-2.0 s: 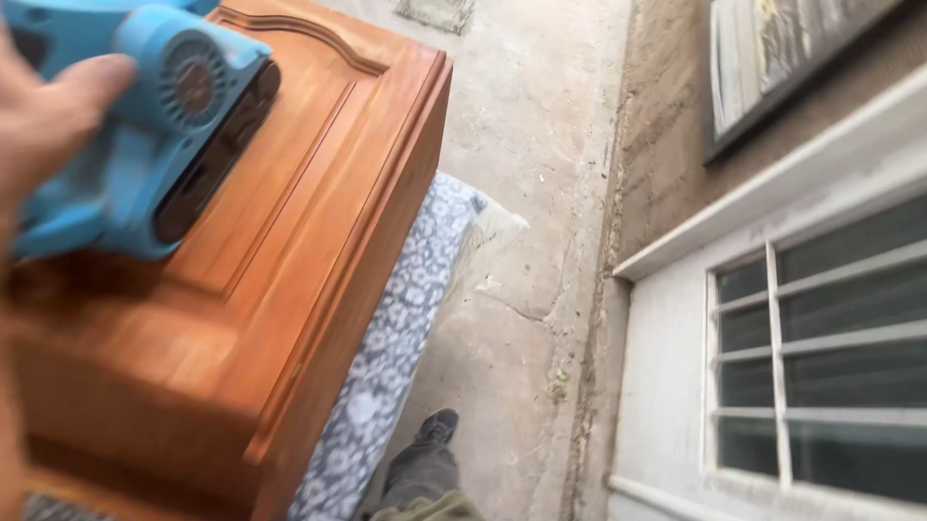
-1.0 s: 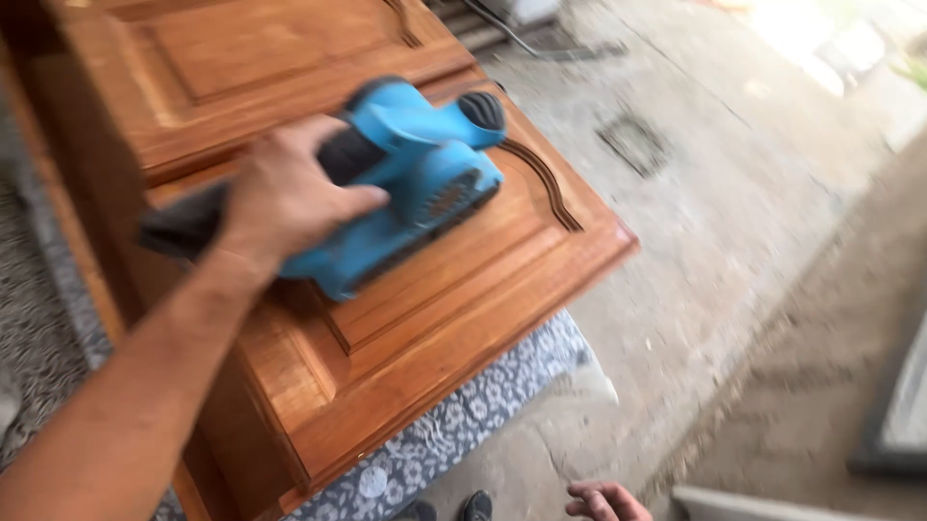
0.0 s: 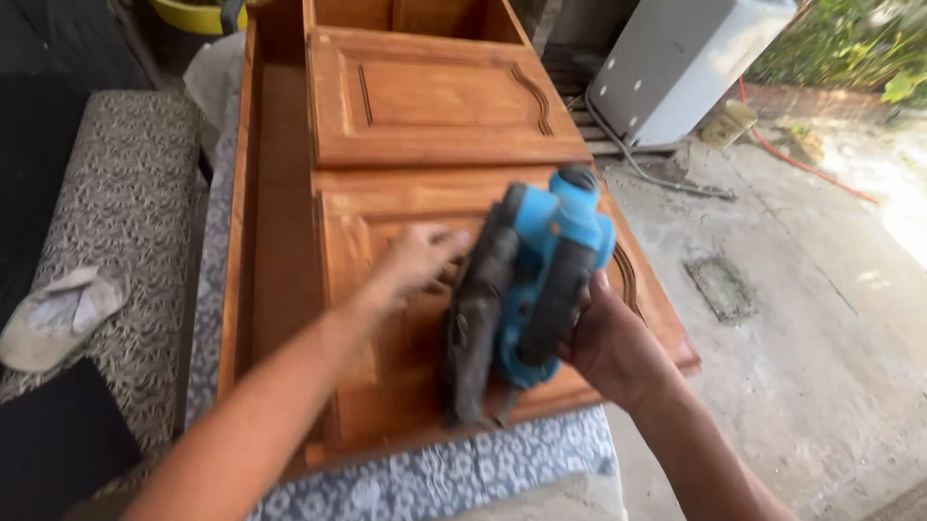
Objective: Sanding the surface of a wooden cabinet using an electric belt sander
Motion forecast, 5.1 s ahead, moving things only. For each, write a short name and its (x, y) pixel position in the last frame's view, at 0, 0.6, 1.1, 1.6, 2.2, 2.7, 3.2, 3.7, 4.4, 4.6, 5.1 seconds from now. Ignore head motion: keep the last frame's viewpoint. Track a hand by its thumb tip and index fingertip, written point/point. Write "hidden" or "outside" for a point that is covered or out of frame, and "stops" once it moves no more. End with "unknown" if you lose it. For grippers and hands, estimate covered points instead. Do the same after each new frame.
blue electric belt sander with dust bag: (533, 282) (622, 356) outside outside outside outside outside outside outside outside outside
thin black power cord: (603, 198) (589, 207) (617, 429) outside outside outside stops
left hand: (470, 236)/(459, 236) (547, 276)/(529, 246) (646, 507)/(661, 457) outside outside outside outside outside outside outside outside
right hand: (603, 261)/(557, 281) (678, 371)/(634, 356) outside outside outside outside outside outside outside outside outside

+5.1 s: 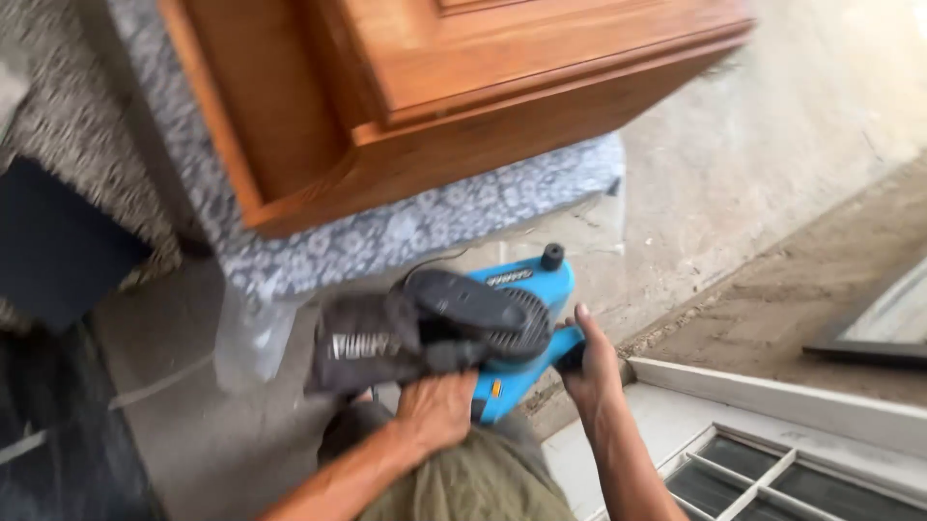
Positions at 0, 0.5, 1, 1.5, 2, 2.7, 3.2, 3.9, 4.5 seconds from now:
blue electric belt sander with dust bag: (478, 326) (487, 266) (491, 229) (512, 199) (593, 163) (650, 146) (567, 173) (407, 229) (522, 187)
left hand: (458, 400)/(470, 386) (480, 350)/(487, 326) (482, 320)/(491, 292) (504, 284)/(515, 257) (575, 246)/(587, 218) (626, 202)/(634, 167) (553, 236)/(571, 196) (401, 310)/(430, 268) (506, 273)/(519, 243)
right hand: (575, 304)/(574, 320) (586, 243)/(592, 247) (586, 211)/(585, 216) (606, 183)/(611, 188) (691, 147)/(690, 155) (725, 134)/(726, 141) (664, 159)/(663, 166) (530, 206)/(536, 214) (641, 171)/(644, 177)

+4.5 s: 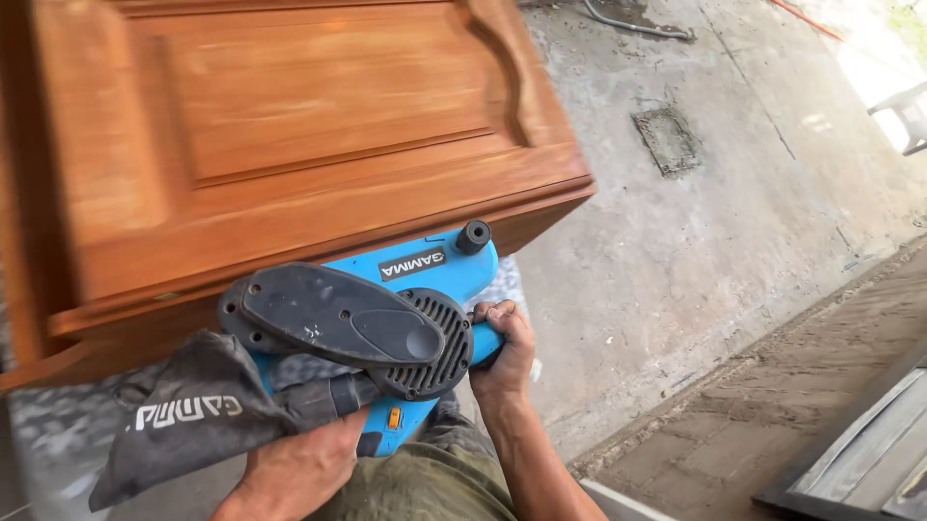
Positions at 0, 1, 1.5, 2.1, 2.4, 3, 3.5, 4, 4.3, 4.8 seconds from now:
blue electric belt sander with dust bag: (359, 330) (429, 317) (199, 393) (197, 376) (332, 345) (444, 314) (493, 294) (359, 343) (242, 391) (177, 396)
left hand: (342, 426)/(363, 388) (372, 394)/(377, 364) (158, 500)/(197, 462) (157, 481)/(213, 443) (241, 425)/(222, 410) (426, 401)/(421, 388) (474, 354)/(503, 320) (335, 423)/(361, 382) (213, 479)/(240, 446) (173, 486)/(208, 464)
right hand: (491, 316)/(496, 322) (527, 303)/(528, 310) (338, 375)/(338, 384) (361, 363)/(368, 370) (460, 332)/(465, 337) (558, 295)/(560, 301) (586, 282)/(589, 288) (457, 332)/(460, 336) (367, 365)/(369, 370) (330, 371)/(334, 376)

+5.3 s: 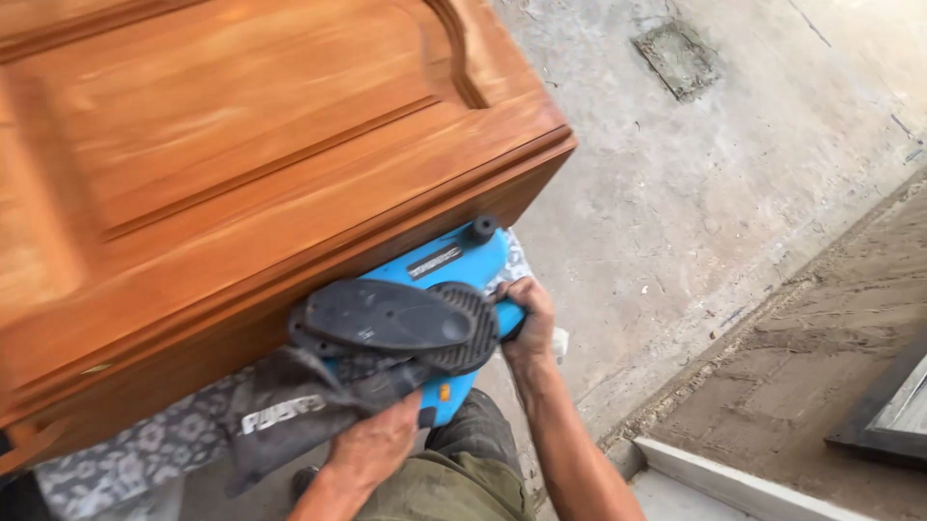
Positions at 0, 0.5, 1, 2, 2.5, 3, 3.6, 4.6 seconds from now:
blue electric belt sander with dust bag: (406, 326) (470, 292) (305, 386) (223, 429) (403, 327) (458, 295) (262, 397) (394, 323)
left hand: (416, 398)/(434, 377) (468, 352)/(479, 327) (280, 468)/(290, 434) outside/(241, 486) (432, 391)/(434, 359) (482, 366)/(479, 332) (282, 500)/(281, 458) (398, 430)/(406, 396)
right hand: (513, 289)/(514, 295) (563, 264)/(562, 271) (423, 345)/(424, 350) (359, 382)/(363, 384) (507, 297)/(508, 300) (567, 261)/(567, 265) (401, 351)/(404, 356) (524, 291)/(525, 296)

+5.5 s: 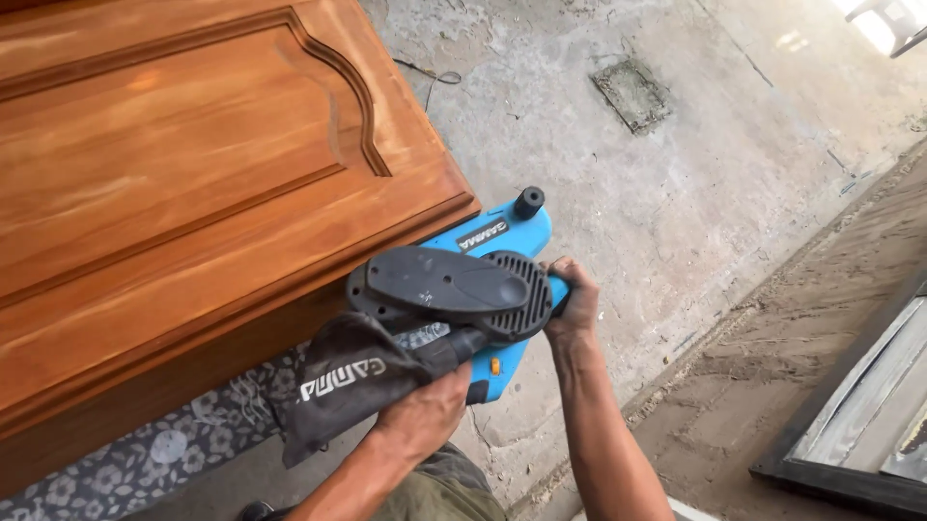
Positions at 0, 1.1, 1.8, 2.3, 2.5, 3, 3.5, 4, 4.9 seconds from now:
blue electric belt sander with dust bag: (456, 297) (426, 300) (412, 322) (353, 351) (400, 325) (330, 358) (403, 325) (316, 380) outside
left hand: (448, 407)/(448, 376) (429, 408)/(419, 387) (411, 413)/(421, 381) (361, 441)/(374, 394) (402, 410)/(415, 380) (345, 456)/(355, 409) (398, 405)/(413, 375) (302, 463)/(302, 421) outside
right hand: (554, 267)/(552, 272) (545, 270)/(547, 275) (515, 291)/(517, 294) (467, 315)/(470, 315) (499, 299)/(501, 300) (443, 328)/(446, 326) (491, 303)/(493, 305) (416, 345)/(416, 350) (197, 472)/(200, 476)

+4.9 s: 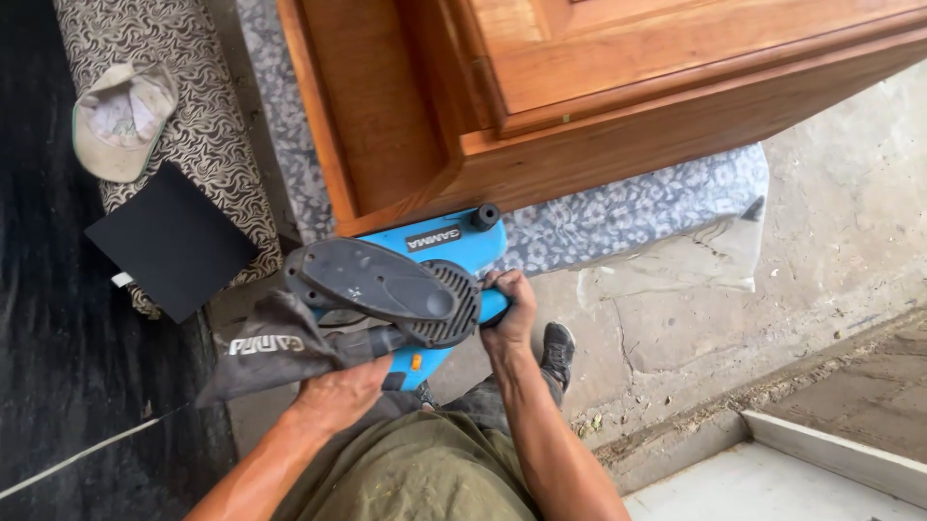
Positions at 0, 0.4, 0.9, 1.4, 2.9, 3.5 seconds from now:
blue electric belt sander with dust bag: (388, 292) (340, 313) (383, 307) (268, 326) (252, 191) (206, 214)
left hand: (376, 366)/(385, 330) (328, 384)/(335, 347) (363, 372)/(379, 339) (262, 446)/(263, 395) (200, 285)/(217, 266) (142, 296)/(193, 265)
right hand: (501, 282)/(500, 287) (459, 297)/(461, 302) (508, 291)/(508, 297) (385, 327)/(391, 336) (357, 115)/(369, 132) (300, 148)/(314, 164)

